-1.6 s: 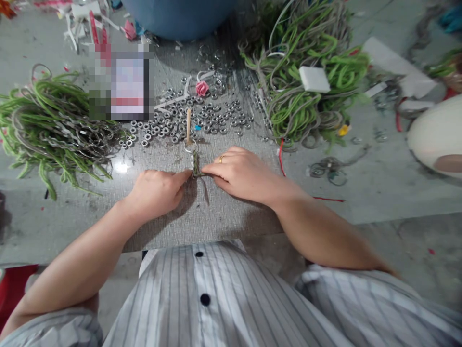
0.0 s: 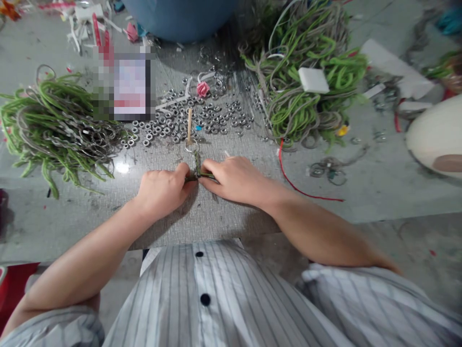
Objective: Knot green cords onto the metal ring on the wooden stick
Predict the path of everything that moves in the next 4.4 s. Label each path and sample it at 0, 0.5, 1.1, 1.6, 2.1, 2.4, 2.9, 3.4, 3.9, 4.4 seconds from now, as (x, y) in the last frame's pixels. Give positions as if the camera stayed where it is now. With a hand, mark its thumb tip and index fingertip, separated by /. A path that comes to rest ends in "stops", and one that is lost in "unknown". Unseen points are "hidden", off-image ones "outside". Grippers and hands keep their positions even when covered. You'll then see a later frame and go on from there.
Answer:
left hand: (190, 182)/(180, 177) (185, 178)/(187, 179) (183, 177)/(183, 174) (182, 183)/(180, 183) (182, 186)/(178, 186) (183, 179)/(180, 179) (177, 180)/(179, 175) (181, 180)/(180, 175) (181, 182)/(180, 182) (179, 178)/(181, 172)
right hand: (202, 178)/(205, 175) (204, 176)/(205, 176) (202, 176)/(204, 175) (205, 182)/(207, 183) (206, 184)/(207, 186) (200, 176)/(203, 175) (204, 175)/(199, 175) (201, 178)/(202, 178) (207, 183)/(208, 187) (202, 174)/(198, 173)

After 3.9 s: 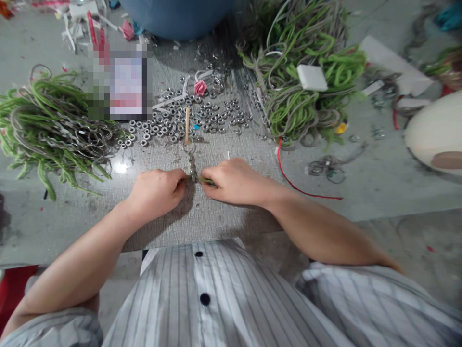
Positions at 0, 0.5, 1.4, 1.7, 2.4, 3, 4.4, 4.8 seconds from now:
knotted cord keychain with metal ring: (193, 170) (192, 167) (190, 168) (191, 168) (78, 120) hidden hidden hidden
left hand: (179, 182)/(178, 182) (178, 179)/(180, 172) (178, 182)/(178, 178) (190, 179)/(183, 192) (53, 99)/(63, 110) (77, 127)/(46, 95) (169, 171)/(184, 152) (176, 179)/(197, 170)
right hand: (206, 183)/(206, 187) (200, 174)/(197, 173) (199, 179)/(194, 174) (196, 179)/(195, 181) (195, 170)/(187, 163) (234, 120)/(224, 119) (185, 194)/(180, 198) (189, 205)/(184, 207)

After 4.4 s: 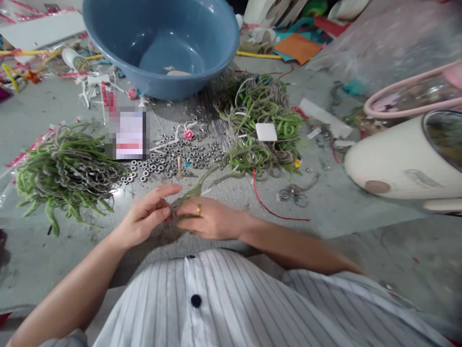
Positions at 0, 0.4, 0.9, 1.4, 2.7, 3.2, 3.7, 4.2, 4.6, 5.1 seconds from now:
green cord: (196, 189) (196, 194) (193, 188) (192, 177) (173, 183) (173, 183) (173, 183) (172, 186) (175, 186) (182, 186)
grey cord: (220, 179) (222, 178) hidden hidden (180, 203) (169, 180) (176, 185) (172, 191) (176, 195) (194, 198)
left hand: (169, 207)/(181, 190) (175, 214)/(191, 203) (166, 202)/(166, 210) (149, 192)/(148, 197) (173, 213)/(171, 224) (96, 170)/(84, 193) (121, 170)/(114, 191) (119, 167)/(122, 194) (159, 201)/(147, 216) (175, 186)/(179, 185)
right hand: (182, 224)/(178, 228) (186, 235)/(182, 237) (241, 145)/(229, 178) (279, 130)/(263, 154) (186, 212)/(182, 209) (209, 177)/(205, 178) (225, 160)/(219, 156) (202, 178)/(198, 175) (202, 183)/(201, 186) (205, 177)/(208, 183)

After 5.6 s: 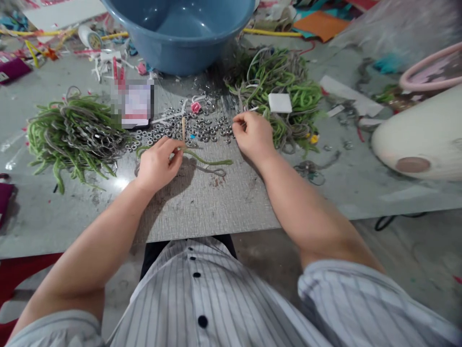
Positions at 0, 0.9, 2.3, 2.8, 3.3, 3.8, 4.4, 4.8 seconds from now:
green cord: (186, 151) (143, 151) stops
grey cord: (202, 169) (141, 169) stops
thin silver wire: hidden hidden (199, 105) (201, 85) (215, 109) (220, 175) (196, 158) (195, 148)
left hand: (177, 153)/(184, 149) (181, 155)/(187, 151) (192, 155)/(191, 154) (190, 157)/(188, 160) (190, 163)/(187, 168) (196, 168)/(190, 176) (189, 173)/(187, 182) (173, 162)/(181, 165)
right hand: (235, 126)/(231, 124) (218, 128)/(215, 126) (186, 166)/(190, 169) (189, 169)/(193, 172) (190, 156)/(190, 155) (203, 137)/(204, 143) (205, 140)/(207, 144) (212, 138)/(212, 141)

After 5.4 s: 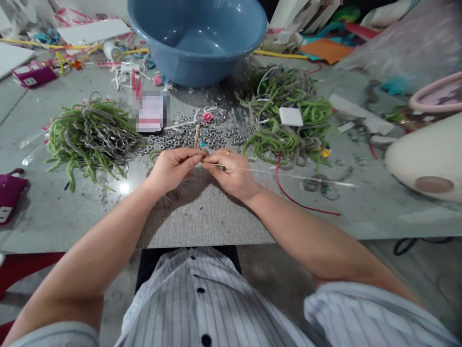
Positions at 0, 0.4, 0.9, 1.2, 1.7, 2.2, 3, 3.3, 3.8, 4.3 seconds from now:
thin silver wire: (249, 171) (215, 156) (234, 123) (214, 165) (210, 154) (224, 172) (240, 164) (232, 140) (209, 173) (207, 175)
left hand: (203, 158)/(207, 158) (204, 165)/(200, 176) (214, 181)/(211, 188) (210, 166)/(209, 173) (200, 154)/(205, 151) (196, 148)/(200, 141) (199, 164)/(205, 157) (207, 175)/(216, 175) (213, 180)/(214, 191) (211, 185)/(215, 194)
right hand: (201, 165)/(199, 170) (208, 157)/(210, 167) (206, 159)/(211, 169) (220, 146)/(220, 155) (217, 149)/(215, 157) (200, 165)/(192, 167) (205, 162)/(209, 172) (208, 158)/(211, 170) (204, 162)/(208, 170) (202, 162)/(206, 173)

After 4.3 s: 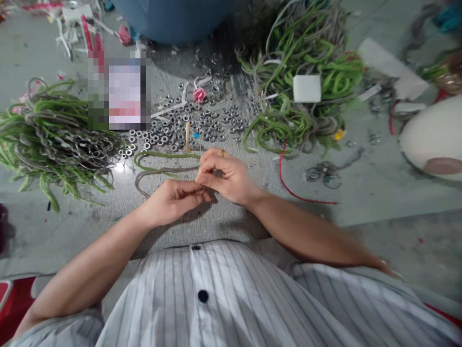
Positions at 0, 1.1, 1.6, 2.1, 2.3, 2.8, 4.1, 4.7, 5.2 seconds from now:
thin silver wire: (201, 187) (191, 152) (187, 154) (196, 169) (199, 170) (198, 180) (199, 183) (202, 186) (206, 188)
left hand: (207, 198)/(212, 203) (185, 182)/(188, 140) (192, 183)/(182, 130) (186, 184)/(198, 154) (188, 187)/(203, 165) (195, 190)/(208, 180) (201, 191)/(205, 191) (205, 194)/(212, 191) (199, 198)/(217, 192)
right hand: (195, 179)/(200, 182) (208, 155)/(203, 157) (198, 170)/(188, 166) (194, 180)/(201, 179) (193, 183)/(201, 175) (198, 177)/(205, 179) (193, 179)/(202, 180) (195, 172)/(203, 176) (196, 180)/(195, 172)

